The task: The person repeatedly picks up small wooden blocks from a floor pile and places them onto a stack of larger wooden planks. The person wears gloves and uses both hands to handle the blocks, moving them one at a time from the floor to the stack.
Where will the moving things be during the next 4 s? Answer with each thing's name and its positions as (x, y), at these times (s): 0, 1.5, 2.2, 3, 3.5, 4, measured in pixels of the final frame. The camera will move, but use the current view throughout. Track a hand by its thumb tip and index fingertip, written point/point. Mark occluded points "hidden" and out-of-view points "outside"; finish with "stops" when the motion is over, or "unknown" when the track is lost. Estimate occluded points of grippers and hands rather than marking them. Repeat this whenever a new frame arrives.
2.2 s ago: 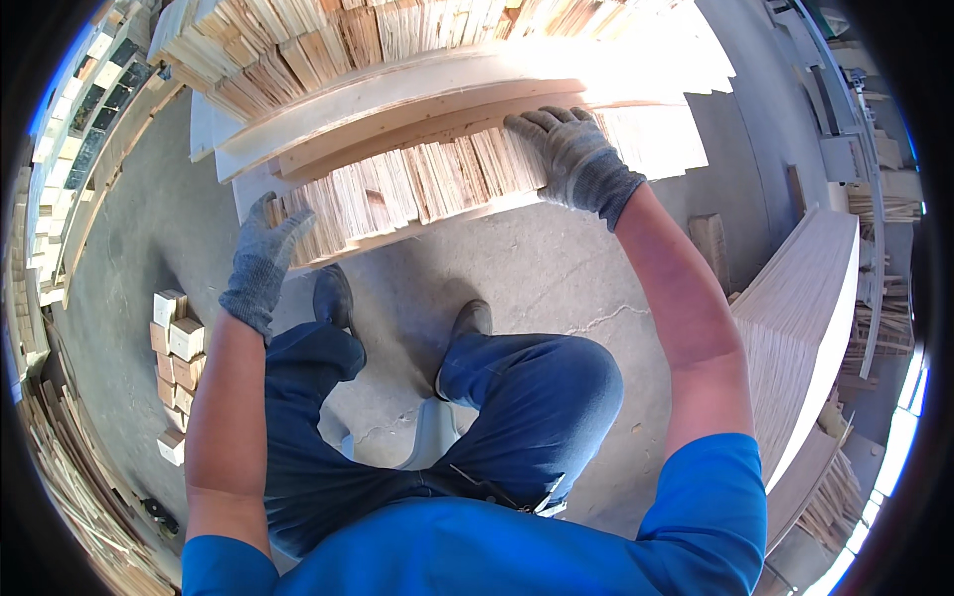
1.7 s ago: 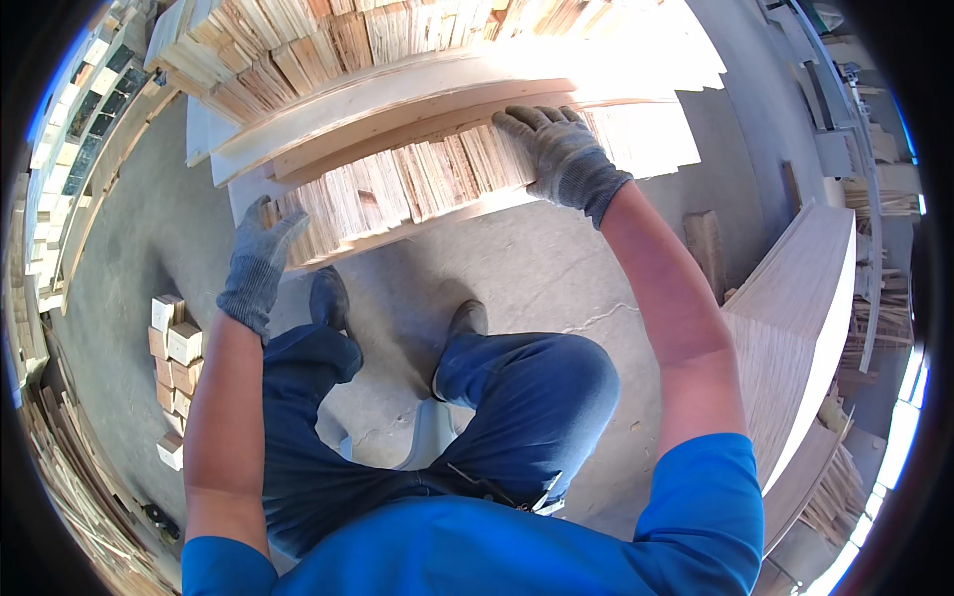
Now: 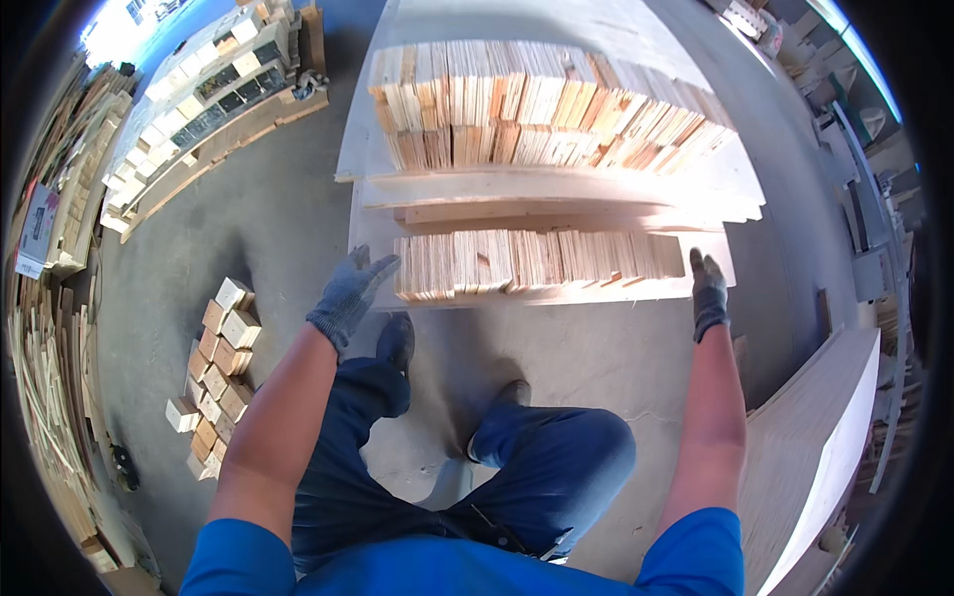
tan layered wooden block: (234, 399) (234, 399) (234, 399) (242, 398) (254, 401) (269, 394)
left hand: (395, 262)/(393, 250) (285, 477)/(271, 475) (258, 474)/(230, 478) (252, 403)/(241, 382) (269, 405)/(254, 386) (291, 400)/(265, 379)
right hand: (697, 258)/(714, 264) (370, 321)/(374, 295) (403, 311)/(412, 286) (373, 343)/(374, 317) (338, 364)/(342, 341) (309, 372)/(317, 336)

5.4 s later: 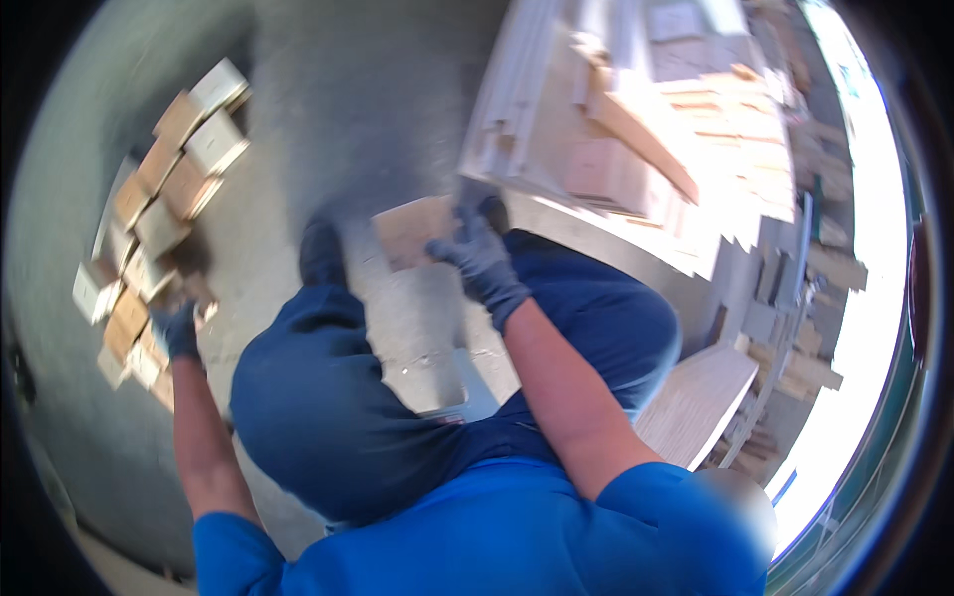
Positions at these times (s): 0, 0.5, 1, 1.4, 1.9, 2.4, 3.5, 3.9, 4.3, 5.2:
tan layered wooden block: (414, 232) (655, 243) (694, 211) (693, 198) (687, 194) (675, 184) (665, 180) (665, 183) (668, 185) (680, 192)
knotty layered wooden block: (191, 297) (339, 140) (654, 181) (654, 170) (653, 168) (647, 161) (644, 159) (648, 164) (643, 165) (636, 155)
left hand: (194, 295)/(167, 292) (291, 160)/(291, 115) (638, 154)/(629, 149) (641, 150)/(633, 146) (647, 149)/(633, 143) (638, 141)/(623, 138) (638, 145)/(619, 137) (641, 147)/(627, 142) (629, 131)/(608, 128) (635, 164)/(619, 157)
right hand: (430, 246)/(459, 207) (662, 273)/(678, 218) (689, 213)/(710, 209) (681, 201)/(705, 197) (676, 197)/(698, 194) (691, 190)/(690, 180) (687, 178)/(683, 166) (691, 179)/(685, 164) (717, 208)/(709, 193) (686, 198)/(674, 193)

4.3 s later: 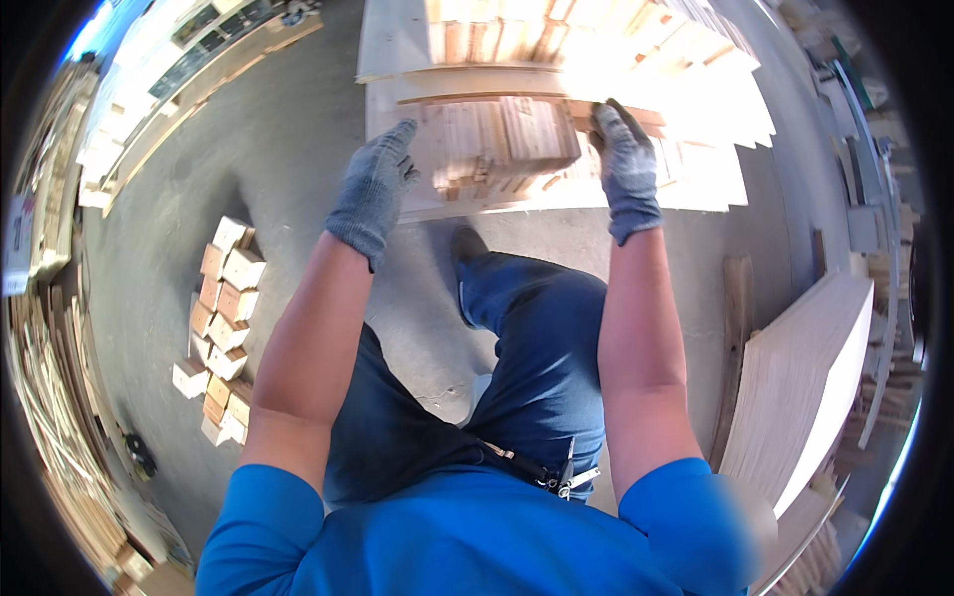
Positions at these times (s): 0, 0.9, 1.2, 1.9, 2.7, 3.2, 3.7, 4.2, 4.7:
pale layered wooden block: (189, 377) (189, 377) (189, 377) (189, 377) (188, 376) (198, 372) (289, 311) (310, 291) (407, 271)
left hand: (406, 128)/(416, 133) (440, 146)/(448, 145) (441, 145)/(446, 145) (359, 104)/(359, 109) (196, 371)/(176, 391) (206, 380)/(196, 391) (291, 340)/(253, 311) (279, 358)/(235, 348) (278, 436)/(254, 451)
right hand: (605, 113)/(603, 104) (570, 129)/(568, 132) (568, 129)/(568, 129) (647, 107)/(646, 100) (443, 118)/(434, 91) (375, 190)/(365, 163) (285, 314)/(289, 268) (305, 301)/(319, 260) (403, 279)/(410, 246)

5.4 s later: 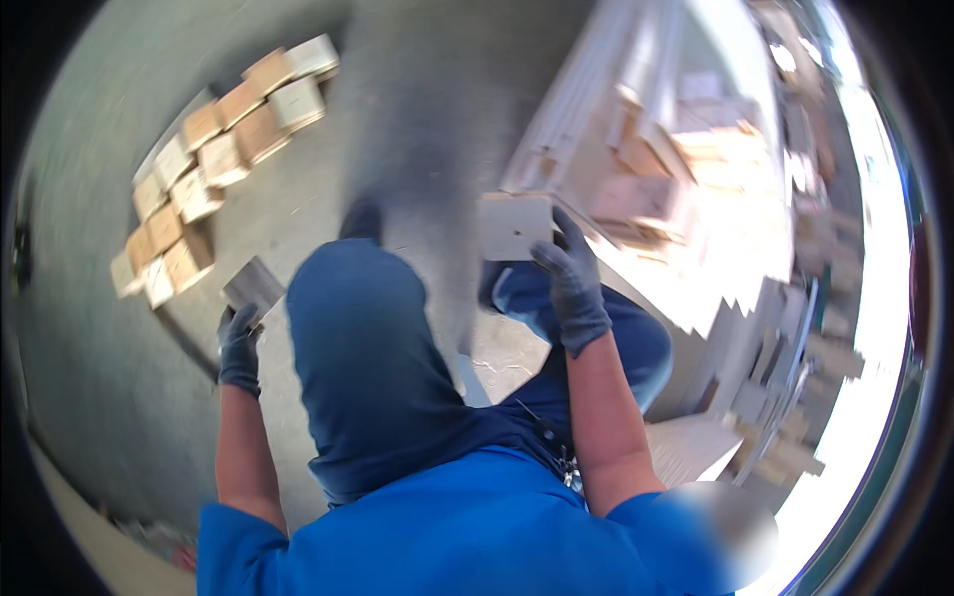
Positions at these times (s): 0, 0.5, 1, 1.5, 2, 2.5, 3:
pale layered wooden block: (516, 226) (735, 307) (721, 268) (710, 260) (702, 258) (695, 251) (712, 265)
striped layered wooden block: (253, 289) (299, 80) (517, 119) (520, 118) (537, 130) (548, 142) (633, 200)
left hand: (245, 305)/(246, 296) (275, 119)/(285, 97) (474, 121)/(467, 97) (477, 123)/(468, 94) (495, 134)/(485, 103) (510, 142)/(502, 108) (604, 217)/(595, 152)
right hand: (542, 249)/(552, 213) (734, 327)/(739, 308) (710, 266)/(728, 270) (694, 255)/(712, 258) (694, 257)/(706, 263) (702, 262)/(703, 262) (719, 287)/(728, 279)

